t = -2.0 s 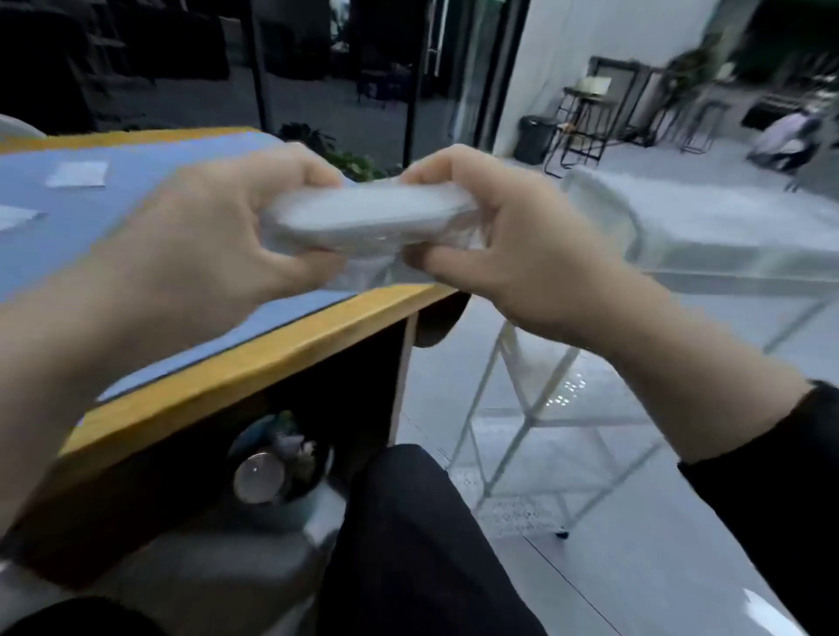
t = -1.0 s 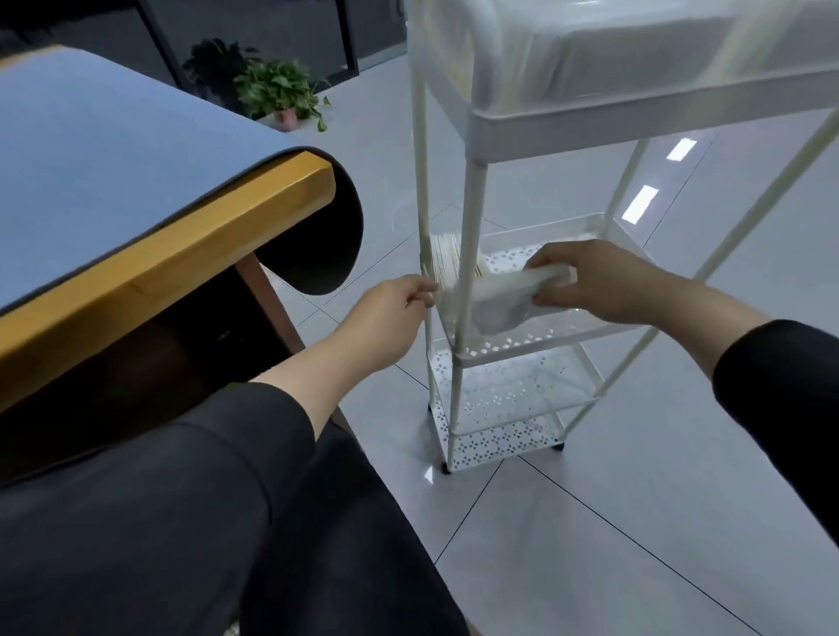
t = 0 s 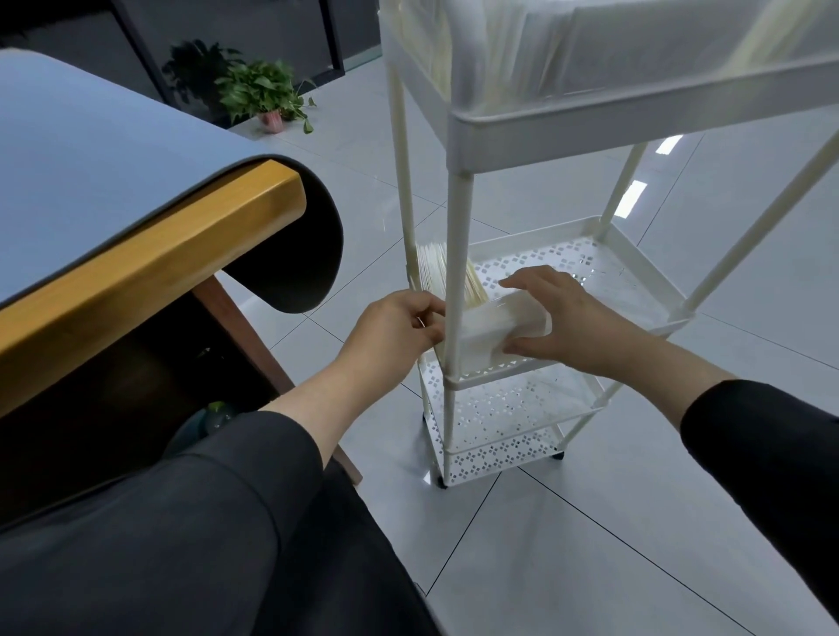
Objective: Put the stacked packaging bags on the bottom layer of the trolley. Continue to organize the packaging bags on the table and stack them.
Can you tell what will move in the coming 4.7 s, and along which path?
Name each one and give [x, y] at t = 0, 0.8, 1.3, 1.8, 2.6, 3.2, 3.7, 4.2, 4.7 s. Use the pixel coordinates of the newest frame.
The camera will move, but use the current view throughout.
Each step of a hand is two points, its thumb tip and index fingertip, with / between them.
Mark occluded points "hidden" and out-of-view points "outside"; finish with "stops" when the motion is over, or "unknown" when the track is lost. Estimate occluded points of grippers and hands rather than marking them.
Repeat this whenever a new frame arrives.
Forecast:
left hand: [443, 325]/[455, 322] [384, 310]/[403, 300] unknown
right hand: [504, 346]/[502, 283] [513, 349]/[505, 344] unknown

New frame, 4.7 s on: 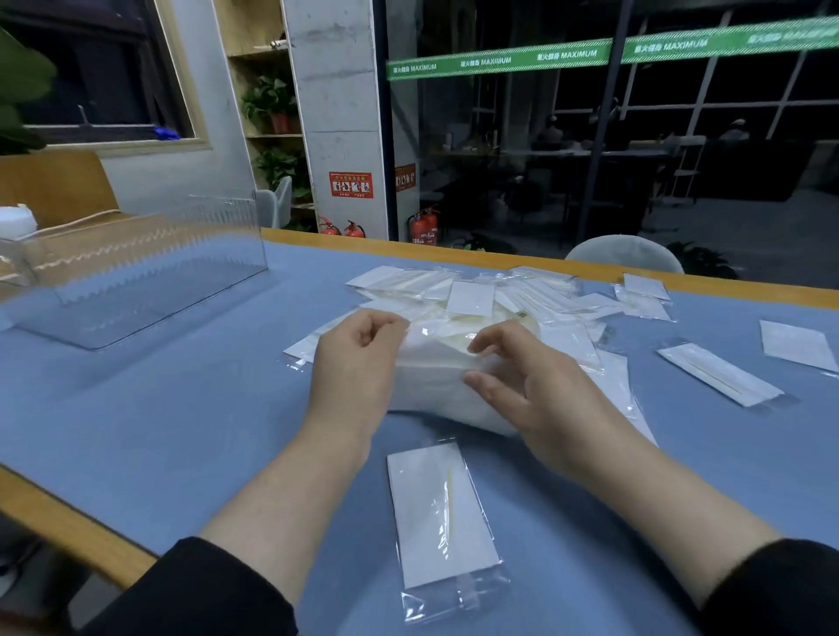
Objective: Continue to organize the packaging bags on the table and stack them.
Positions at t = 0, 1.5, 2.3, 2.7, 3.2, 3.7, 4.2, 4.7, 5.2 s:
stack of white packaging bags: [439, 374] [463, 375] [485, 343] [461, 290] [452, 277] [461, 277] [547, 323] [581, 348] [537, 319]
left hand: [399, 313]/[403, 340] [455, 352]/[448, 346] [466, 353]/[468, 321] [436, 283]/[419, 298] [430, 275]/[412, 291] [442, 276]/[419, 288] [513, 303]/[511, 318] [597, 374]/[587, 340] [527, 330]/[507, 297]
right hand: [467, 373]/[473, 351] [494, 374]/[499, 328] [517, 353]/[511, 340] [528, 320]/[563, 270] [552, 306]/[551, 301] [647, 263]/[646, 274] [624, 343]/[611, 337] [619, 346]/[615, 346] [688, 352]/[681, 359]

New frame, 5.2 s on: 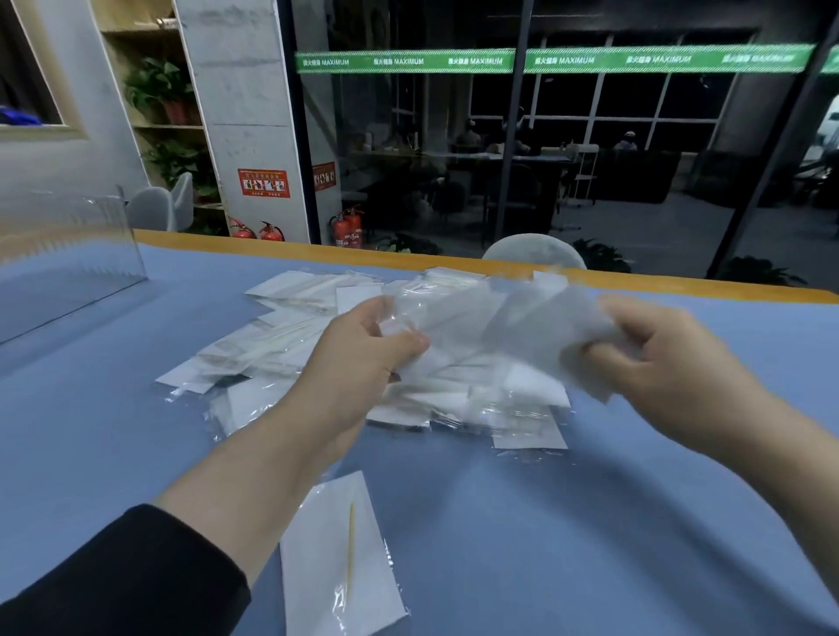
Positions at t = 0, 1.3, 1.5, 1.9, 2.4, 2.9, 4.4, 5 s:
stack of white packaging bags: [443, 325] [475, 348] [338, 261] [177, 254] [205, 262] [174, 240] [662, 341] [750, 388]
left hand: [432, 337]/[410, 303] [443, 358]/[444, 348] [313, 279]/[311, 274] [144, 284]/[156, 266] [173, 286]/[182, 277] [153, 267]/[149, 251] [637, 363]/[635, 320] [721, 399]/[720, 357]
right hand: [586, 352]/[579, 360] [518, 351]/[528, 305] [489, 372]/[490, 322] [294, 310]/[308, 252] [316, 311]/[329, 282] [364, 220]/[370, 238] outside outside/[835, 351]

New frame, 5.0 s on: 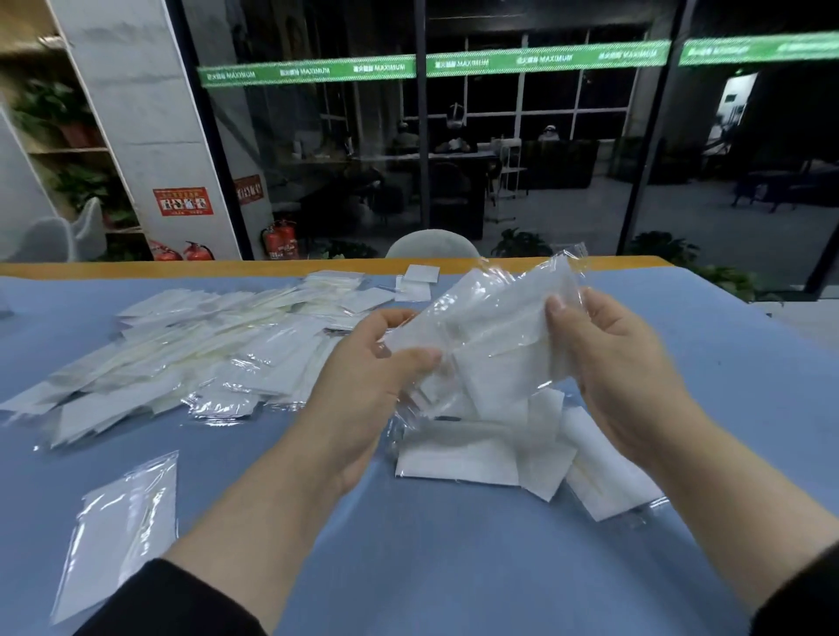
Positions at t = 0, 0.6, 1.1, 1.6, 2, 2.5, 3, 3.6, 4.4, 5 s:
stack of white packaging bags: [465, 341] [464, 384] [473, 357] [408, 314] [392, 313] [459, 361] [480, 385] [472, 380] [402, 317] [396, 308]
clear bag with white napkin: [459, 454] [459, 454] [459, 454] [459, 454] [459, 454] [459, 454] [459, 454] [459, 454] [431, 476] [498, 379]
left hand: [441, 353]/[437, 320] [456, 376]/[448, 343] [449, 378]/[443, 331] [397, 326]/[370, 296] [384, 323]/[360, 295] [427, 327]/[430, 325] [425, 301]/[442, 325] [453, 325]/[440, 319] [389, 325]/[376, 301] [383, 319]/[370, 294]
right hand: [554, 297]/[525, 305] [484, 392]/[478, 335] [488, 370]/[493, 345] [487, 403]/[515, 352] [535, 353]/[516, 327] [513, 369]/[509, 345] [493, 379]/[498, 341] [491, 382]/[483, 357] [442, 477]/[487, 413] [532, 383]/[539, 375]

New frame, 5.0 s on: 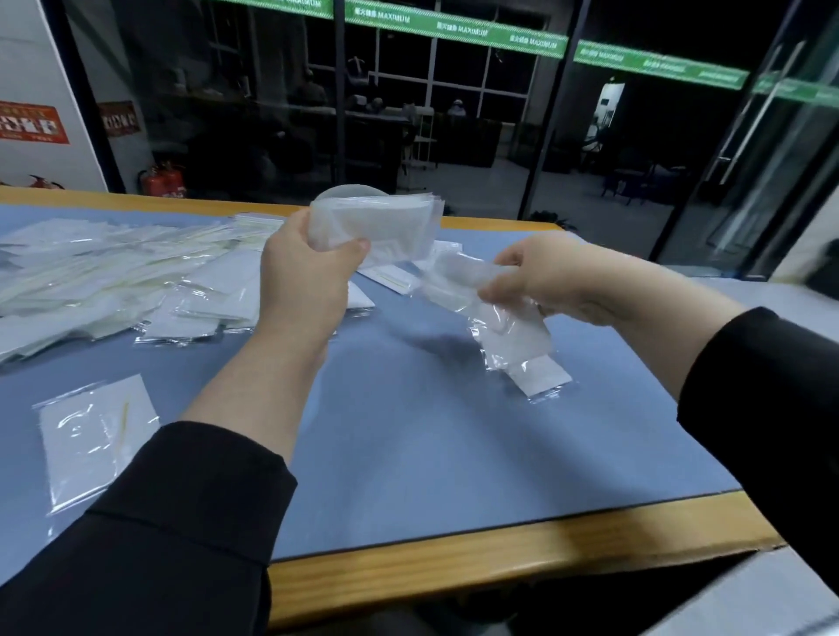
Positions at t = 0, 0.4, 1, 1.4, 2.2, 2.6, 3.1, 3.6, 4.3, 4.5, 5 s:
stack of white packaging bags: [376, 228] [387, 236] [373, 246] [414, 282] [444, 318] [452, 322] [143, 303] outside [104, 392] [97, 397] [84, 318]
clear bag with white napkin: [469, 282] [498, 352] [437, 317] [440, 317] hidden hidden hidden hidden hidden hidden hidden
left hand: [364, 238]/[352, 214] [374, 244]/[365, 221] [365, 252]/[352, 239] [395, 282]/[390, 259] [413, 243]/[422, 289] [426, 254]/[420, 286] [129, 335]/[69, 337] outside [79, 441]/[28, 361] [99, 440]/[10, 329] [68, 358]/[34, 302]
right hand: [483, 297]/[487, 293] [498, 357]/[531, 335] [459, 313]/[431, 276] [468, 329]/[460, 288] [444, 335]/[456, 257] [454, 333]/[457, 310] [223, 289]/[252, 240] [77, 463]/[155, 425] [173, 332]/[149, 363] [110, 441]/[127, 360] [182, 242]/[192, 252]

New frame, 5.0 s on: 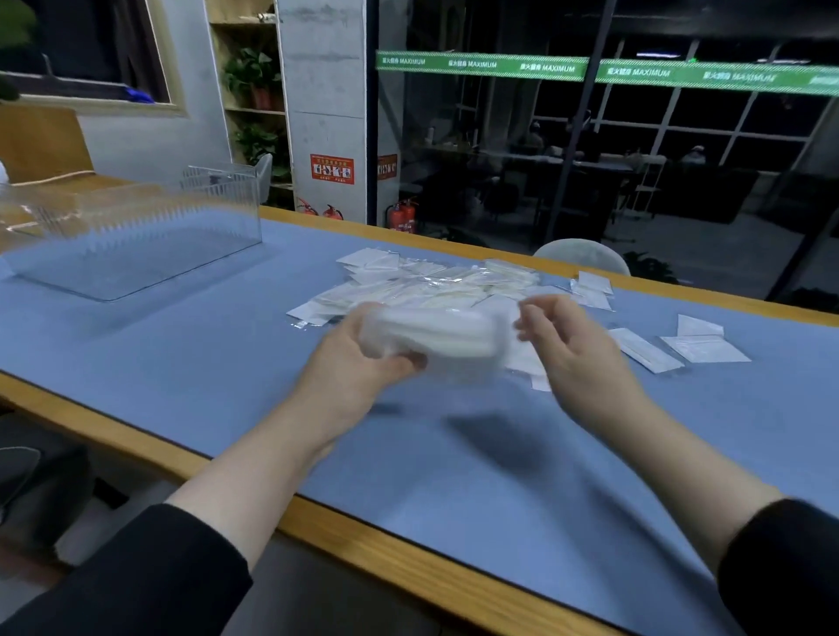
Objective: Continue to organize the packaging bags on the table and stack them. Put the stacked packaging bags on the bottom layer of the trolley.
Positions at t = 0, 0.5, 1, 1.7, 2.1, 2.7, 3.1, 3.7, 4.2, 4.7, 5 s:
stack of white packaging bags: [435, 344] [409, 350] [413, 347] [686, 442] [673, 455] outside hidden hidden hidden hidden hidden
left hand: [423, 370]/[410, 326] [397, 372]/[395, 332] [404, 373]/[395, 327] [666, 474]/[631, 384] [603, 368]/[614, 392] outside unknown
right hand: [522, 306]/[513, 310] [487, 348]/[482, 306] [568, 265]/[555, 269] [725, 483]/[737, 403] [686, 469]/[714, 426] outside unknown

